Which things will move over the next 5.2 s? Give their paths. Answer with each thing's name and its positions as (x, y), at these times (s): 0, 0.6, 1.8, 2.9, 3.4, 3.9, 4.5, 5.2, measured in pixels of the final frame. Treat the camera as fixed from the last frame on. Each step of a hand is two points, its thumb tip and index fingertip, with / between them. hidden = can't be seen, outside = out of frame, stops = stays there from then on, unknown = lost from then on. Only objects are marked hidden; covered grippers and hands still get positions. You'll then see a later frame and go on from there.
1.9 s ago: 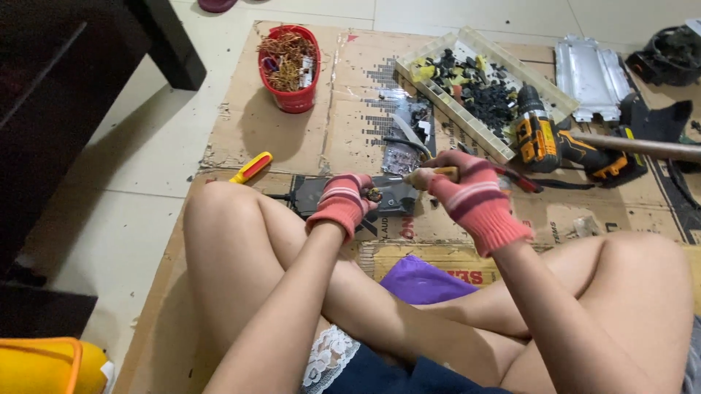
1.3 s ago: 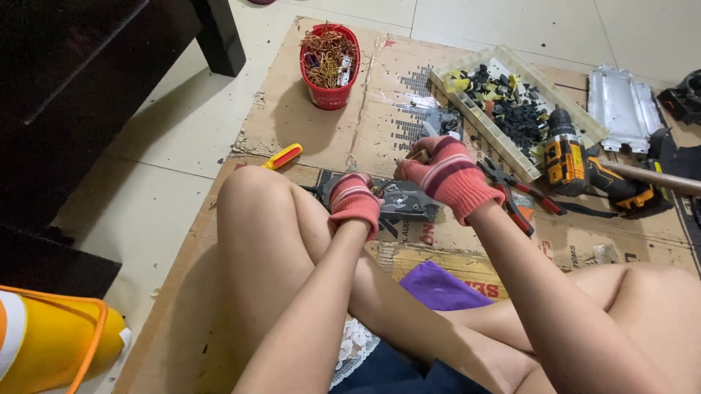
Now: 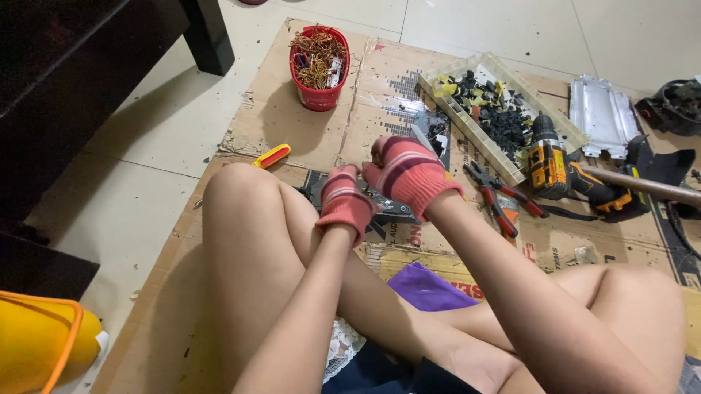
wooden-handled hammer: (670, 193) (670, 193) (670, 193) (687, 176) (610, 183) (536, 215) (517, 154) (550, 183)
worn tan-handled screwdriver: (367, 173) (353, 169) (350, 176) (346, 172) (346, 166) (353, 157) (364, 156) (364, 154)
left hand: (375, 158)/(372, 156) (373, 147)/(373, 151) (377, 159)/(370, 163) (368, 164)/(365, 162) (370, 161)/(358, 163) (379, 147)/(371, 153) (387, 151)/(377, 152) (381, 154)/(379, 149)
right hand: (366, 168)/(372, 163) (390, 159)/(390, 144) (519, 213)/(518, 213) (656, 192)/(659, 201) (562, 175)/(569, 159) (469, 201)/(473, 137) (467, 153)/(475, 77) (468, 174)/(492, 103)

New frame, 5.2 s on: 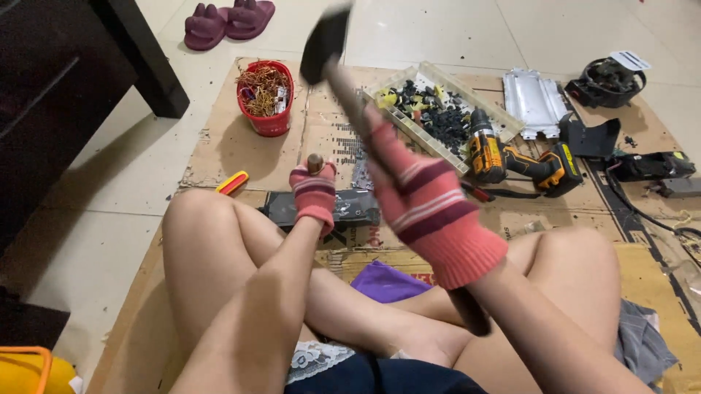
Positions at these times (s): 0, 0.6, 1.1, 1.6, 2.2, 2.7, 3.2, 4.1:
wooden-handled hammer: (381, 153) (376, 189) (395, 167) (432, 222) (407, 193) (394, 198) (390, 200) (380, 189)
worn tan-handled screwdriver: (314, 165) (312, 168) (276, 175) (284, 169) (310, 170) (322, 170) stops
left hand: (329, 163)/(327, 159) (326, 165)/(326, 164) (276, 162)/(293, 176) (306, 159)/(299, 158) (337, 165)/(329, 167) (343, 169)/(338, 168) stops
right hand: (373, 164)/(361, 102) (366, 191)/(344, 127) (392, 180)/(394, 116) (420, 217)/(420, 180) (393, 196)/(392, 155) (381, 200)/(367, 154) (382, 206)/(367, 162) (374, 204)/(363, 168)

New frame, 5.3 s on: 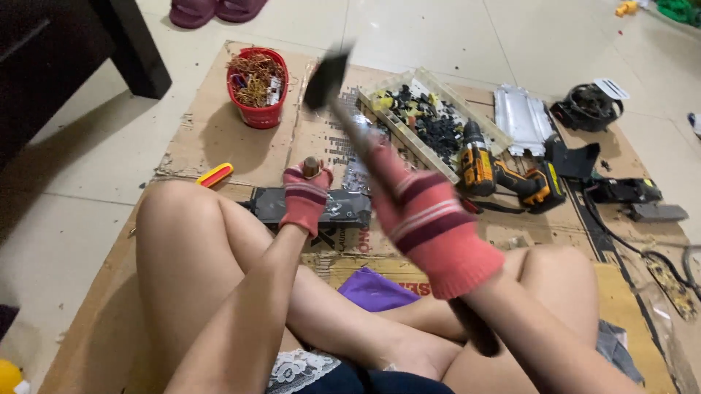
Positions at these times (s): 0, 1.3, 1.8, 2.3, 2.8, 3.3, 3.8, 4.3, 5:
wooden-handled hammer: (386, 181) (410, 187) (386, 225) (398, 151) (445, 213) (428, 234) hidden hidden hidden
worn tan-handled screwdriver: (311, 169) (316, 176) (317, 175) (315, 176) (246, 164) (245, 177) (311, 169) (332, 217) (301, 208)
small yellow-taped copper coil: hidden hidden hidden hidden (304, 171) (298, 177) hidden hidden (335, 152)
left hand: (334, 167)/(327, 167) (332, 176)/(332, 175) (334, 175)/(332, 173) (329, 173)/(326, 172) (232, 133)/(241, 156) (217, 157)/(235, 165) (310, 195)/(305, 167) (339, 222)/(329, 217) (320, 220)/(305, 219)
right hand: (375, 179)/(358, 130) (396, 186)/(383, 148) (373, 221)/(357, 194) (399, 164)/(388, 116) (425, 209)/(426, 185) (299, 193)/(318, 169) (368, 151)/(364, 152) (360, 151)/(356, 175) (372, 113)/(348, 132)

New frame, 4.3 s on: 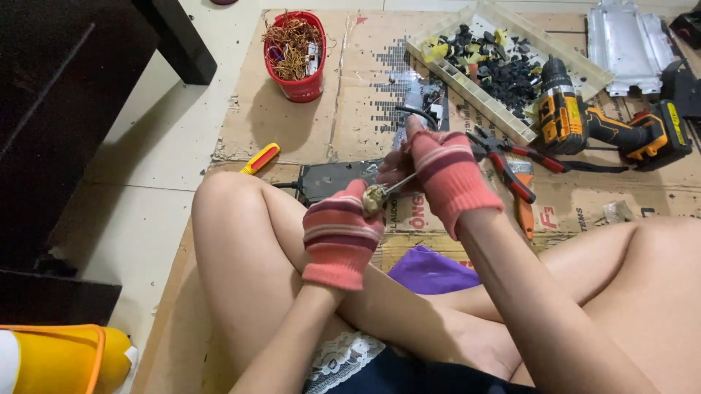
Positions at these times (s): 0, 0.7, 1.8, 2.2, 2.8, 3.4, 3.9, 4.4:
wooden-handled hammer: hidden hidden hidden (503, 208) (416, 115) (404, 140) (412, 150) (413, 158)
worn tan-handled screwdriver: (376, 198) (334, 191) (314, 137) (336, 143) (334, 146) (332, 143) stops
small yellow-taped copper coil: hidden (371, 122) (335, 86) (355, 109) (359, 115) (358, 111) hidden hidden
black power adapter: (356, 180) (356, 180) (352, 121) (342, 126) stops
left hand: (385, 201)/(373, 196) (362, 202)/(347, 201) (345, 148)/(325, 148) (352, 149)/(333, 156) (335, 147)/(326, 157) stops
right hand: (398, 118)/(397, 146) (409, 67)/(383, 95) (399, 134)/(414, 105) (506, 225)/(529, 213) (400, 116)/(399, 106) (392, 126)/(403, 138) (419, 138)/(416, 123) (423, 138)/(406, 129)

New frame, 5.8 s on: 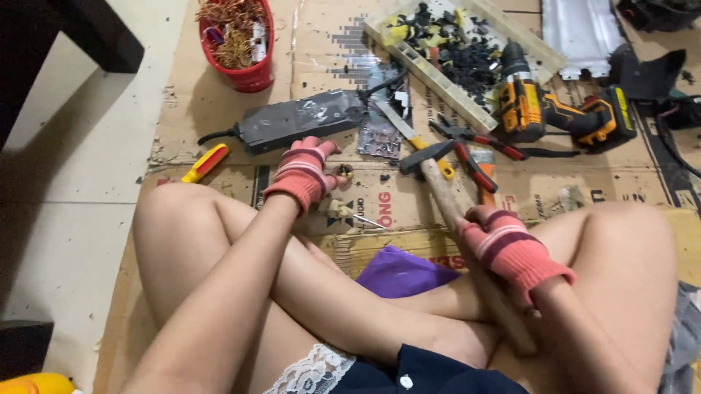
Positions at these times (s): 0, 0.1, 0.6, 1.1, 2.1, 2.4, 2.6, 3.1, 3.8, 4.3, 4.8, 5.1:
wooden-handled hammer: (462, 232) (464, 233) (473, 249) stops
small yellow-taped copper coil: (344, 172) (345, 169) (397, 176) (411, 162) (418, 169) hidden hidden hidden (399, 187) hidden hidden hidden
left hand: (342, 179)/(336, 155) (347, 182)/(344, 159) (403, 196)/(416, 169) (413, 173)/(408, 163) (423, 169)/(407, 161) (425, 183)/(411, 168) (431, 186)/(418, 172) (412, 178)/(402, 169) (403, 197)/(399, 186) (397, 200)/(401, 185) (398, 195)/(398, 183) (399, 193)/(397, 181)
right hand: (461, 224)/(461, 218) (466, 225)/(469, 218) (409, 182)/(408, 187) (420, 163)/(422, 161) (431, 155)/(420, 160) (409, 172)/(416, 169) (413, 167)/(411, 171) (417, 167)/(408, 164) (427, 173)/(423, 176) (404, 177)/(405, 191) (407, 175)/(407, 195) (405, 179)/(403, 200)

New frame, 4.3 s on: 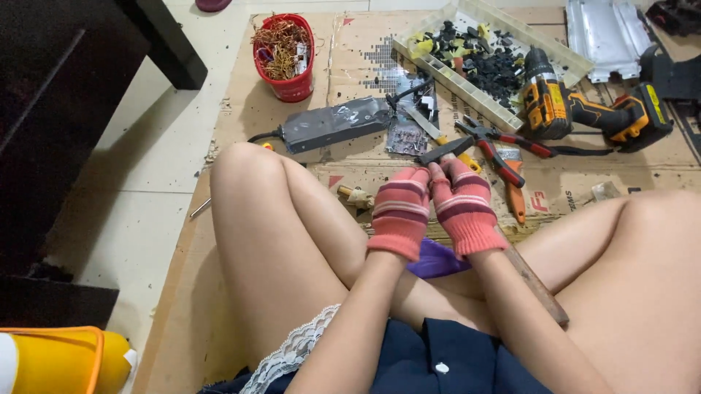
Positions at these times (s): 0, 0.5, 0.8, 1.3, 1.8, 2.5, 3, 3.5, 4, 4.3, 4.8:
left hand: (424, 188)/(428, 175) (426, 183)/(426, 172) (426, 181)/(424, 172) (428, 177)/(422, 172) (417, 168)/(411, 166) (407, 167)/(404, 164) (412, 164)/(402, 160) (420, 166)/(416, 155) (420, 162)/(411, 165) (430, 170)/(423, 162) (433, 164)/(416, 160)
right hand: (431, 166)/(432, 181) (434, 164)/(434, 184) (432, 169)/(430, 189) (439, 164)/(438, 174) (456, 167)/(466, 161) (456, 178)/(457, 161) (450, 175)/(448, 173) (441, 174)/(436, 166) (422, 173)/(427, 172) (441, 163)/(442, 164) (437, 163)/(440, 168)

